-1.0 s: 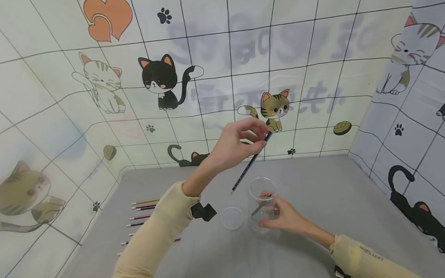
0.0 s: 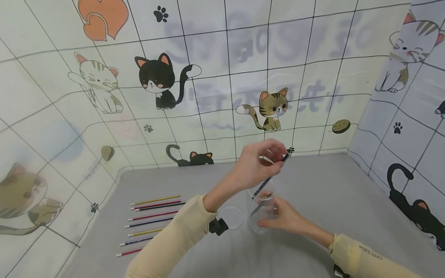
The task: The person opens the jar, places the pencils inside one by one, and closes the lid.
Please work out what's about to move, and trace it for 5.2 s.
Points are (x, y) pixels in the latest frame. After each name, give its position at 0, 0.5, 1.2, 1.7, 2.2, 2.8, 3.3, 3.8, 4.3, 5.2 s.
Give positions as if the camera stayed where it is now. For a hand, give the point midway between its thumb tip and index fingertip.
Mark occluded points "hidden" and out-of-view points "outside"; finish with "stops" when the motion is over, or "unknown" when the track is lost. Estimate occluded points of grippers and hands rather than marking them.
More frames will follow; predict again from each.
dark blue pencil: (269, 178) (264, 199) (257, 209) stops
left hand: (287, 159) (278, 184) (267, 190) (227, 190) (198, 207) (171, 234) (173, 238) (173, 239) stops

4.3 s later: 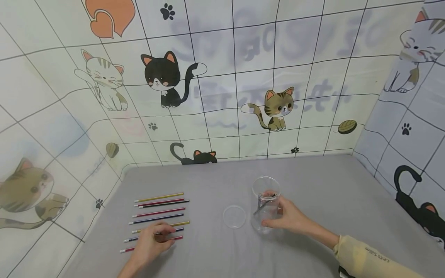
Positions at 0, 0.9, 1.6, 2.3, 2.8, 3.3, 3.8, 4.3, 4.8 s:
red pencil: (152, 245) (152, 245) (146, 243) (149, 231) (160, 221) (184, 203) (208, 189) (229, 177) (245, 162)
left hand: (178, 238) (176, 240) (172, 234) (175, 217) (183, 203) (199, 186) (218, 168) (235, 156) (245, 140)

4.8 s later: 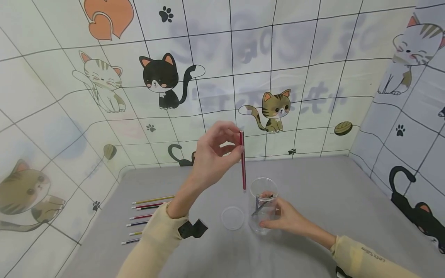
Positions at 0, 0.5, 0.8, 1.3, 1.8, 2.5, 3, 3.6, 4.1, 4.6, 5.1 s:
red pencil: (243, 162) (259, 169) (265, 183) (264, 196) (262, 203) (262, 209) stops
left hand: (243, 141) (256, 149) (261, 163) (262, 182) (259, 193) (231, 202) (214, 207) (190, 218) (179, 223) (174, 226) (175, 228)

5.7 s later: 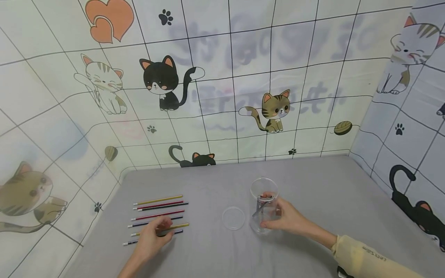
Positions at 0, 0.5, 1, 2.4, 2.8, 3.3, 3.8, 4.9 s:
dark blue pencil: (153, 238) (153, 238) (153, 238) (153, 239) (159, 234) (185, 211) (215, 191) (268, 170)
left hand: (176, 230) (176, 232) (176, 236) (175, 226) (181, 215) (204, 196) (233, 177) (275, 161)

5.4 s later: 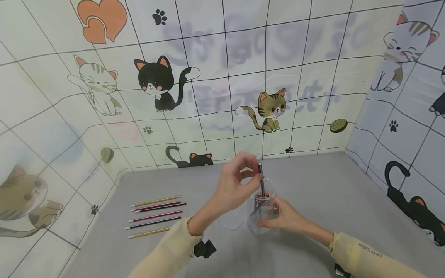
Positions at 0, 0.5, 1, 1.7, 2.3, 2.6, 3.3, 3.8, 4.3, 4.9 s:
dark blue pencil: (262, 185) (257, 194) (257, 196) (259, 201) stops
left hand: (262, 172) (253, 181) (247, 186) (232, 191) (219, 195) (210, 199) (191, 208) (179, 213) (173, 219) (177, 223)

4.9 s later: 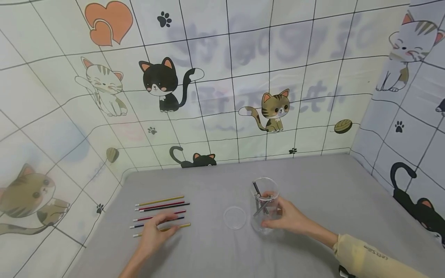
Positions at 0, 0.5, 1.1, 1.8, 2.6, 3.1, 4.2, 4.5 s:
yellow pencil: (161, 230) (161, 230) (161, 230) (162, 231) (160, 232) (158, 226) (176, 204) (186, 196)
left hand: (181, 223) (181, 224) (181, 228) (183, 229) (182, 225) (181, 211) (203, 187) (210, 180)

